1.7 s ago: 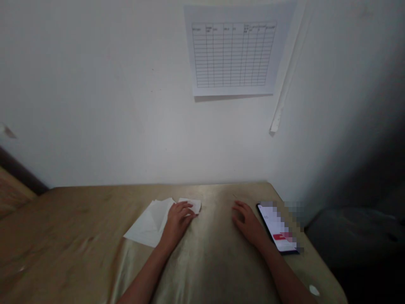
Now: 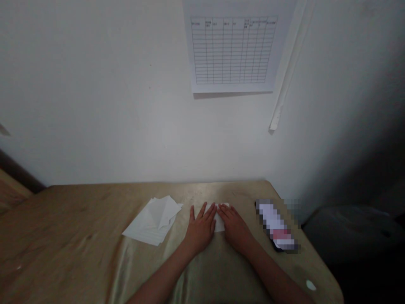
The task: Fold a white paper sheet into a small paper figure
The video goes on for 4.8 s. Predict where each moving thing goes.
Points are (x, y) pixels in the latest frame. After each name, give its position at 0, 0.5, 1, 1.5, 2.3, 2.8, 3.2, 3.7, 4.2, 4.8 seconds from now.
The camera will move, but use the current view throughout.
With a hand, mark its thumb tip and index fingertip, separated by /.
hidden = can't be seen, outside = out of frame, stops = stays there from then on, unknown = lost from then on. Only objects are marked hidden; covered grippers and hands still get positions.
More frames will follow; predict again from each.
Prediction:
left hand: (214, 221)/(219, 208) (213, 221)/(210, 204) (212, 218)/(214, 201) (215, 222)/(213, 205) (212, 227)/(217, 217) (212, 232)/(213, 222) (211, 224)/(212, 223) (210, 219)/(210, 199) (212, 221)/(215, 219) (211, 220)/(215, 217)
right hand: (228, 223)/(216, 209) (225, 223)/(225, 204) (227, 221)/(220, 209) (227, 221)/(223, 207) (229, 225)/(224, 212) (227, 233)/(224, 218) (229, 222)/(225, 217) (230, 215)/(228, 217) (230, 215)/(228, 213) (230, 213)/(228, 212)

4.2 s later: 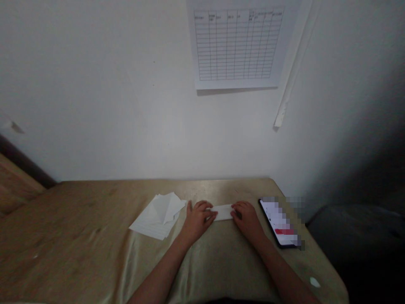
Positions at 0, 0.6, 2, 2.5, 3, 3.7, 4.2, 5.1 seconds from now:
left hand: (215, 217)/(218, 215) (214, 216)/(218, 213) (213, 216)/(218, 211) (213, 215)/(217, 211) (213, 216)/(214, 209) (212, 215)/(211, 206) stops
right hand: (233, 212)/(230, 210) (233, 210)/(230, 209) (234, 209)/(233, 210) (234, 209)/(233, 211) (232, 211)/(233, 210) (232, 211)/(233, 210) (227, 215)/(221, 209) (227, 214)/(220, 208)

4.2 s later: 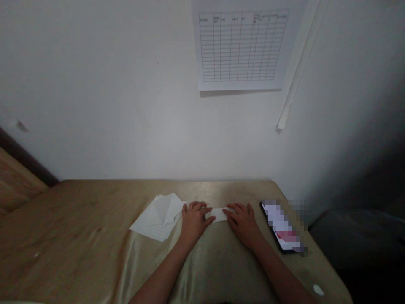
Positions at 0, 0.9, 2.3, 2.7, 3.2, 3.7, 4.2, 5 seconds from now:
right hand: (228, 217)/(222, 211) (228, 216)/(221, 210) (223, 218)/(222, 209) (232, 217)/(223, 208) (240, 218)/(226, 207) (240, 218)/(227, 208) (228, 218)/(228, 209) (231, 219)/(226, 208)

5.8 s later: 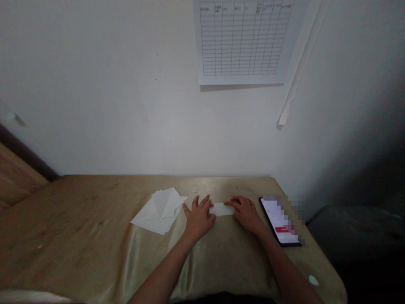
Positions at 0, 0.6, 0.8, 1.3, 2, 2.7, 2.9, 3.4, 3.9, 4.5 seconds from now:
left hand: (211, 216)/(213, 208) (221, 214)/(214, 203) (222, 214)/(214, 204) (214, 215)/(213, 206) (208, 217)/(213, 207) (220, 215)/(214, 204) (222, 214)/(215, 203) (219, 214)/(214, 204) (212, 215)/(212, 207) (208, 216)/(212, 207)
right hand: (238, 213)/(225, 203) (227, 214)/(225, 203) (226, 214)/(225, 203) (232, 214)/(225, 203) (239, 212)/(226, 204) (228, 213)/(227, 205) (227, 213)/(227, 205) (230, 213)/(227, 205) (236, 214)/(227, 205) (240, 215)/(228, 205)

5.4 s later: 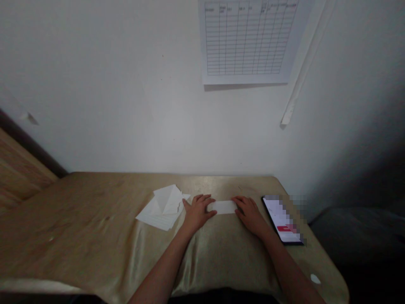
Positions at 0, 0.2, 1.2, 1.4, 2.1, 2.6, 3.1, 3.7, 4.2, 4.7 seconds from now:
left hand: (214, 211)/(215, 201) (214, 211)/(215, 200) (213, 211)/(215, 201) (213, 211)/(215, 201) (214, 211)/(218, 199) (217, 208)/(217, 208) (217, 211)/(219, 208) stops
right hand: (239, 210)/(231, 199) (239, 211)/(231, 200) (239, 212)/(233, 201) (239, 211)/(233, 204) (237, 209)/(233, 207) (234, 206)/(233, 211) (233, 213)/(232, 210) (231, 213)/(233, 211) (231, 208)/(229, 212) (234, 205)/(231, 209)

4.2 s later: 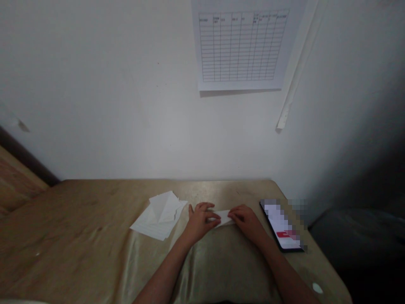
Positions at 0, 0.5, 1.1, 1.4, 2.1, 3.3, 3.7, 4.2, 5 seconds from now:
left hand: (220, 222)/(221, 218) (216, 221)/(219, 216) (214, 215)/(216, 212) (218, 220)/(217, 208) (216, 221)/(218, 214) (219, 227)/(219, 222) (221, 224)/(219, 213) (218, 222)/(219, 209) (219, 223)/(222, 219)
right hand: (230, 214)/(227, 219) (233, 211)/(230, 215) (231, 216)/(229, 217) (231, 218)/(228, 219) (231, 222)/(227, 216) (231, 230)/(231, 224) (233, 217)/(230, 216) (232, 215)/(232, 216) (233, 213)/(232, 213)

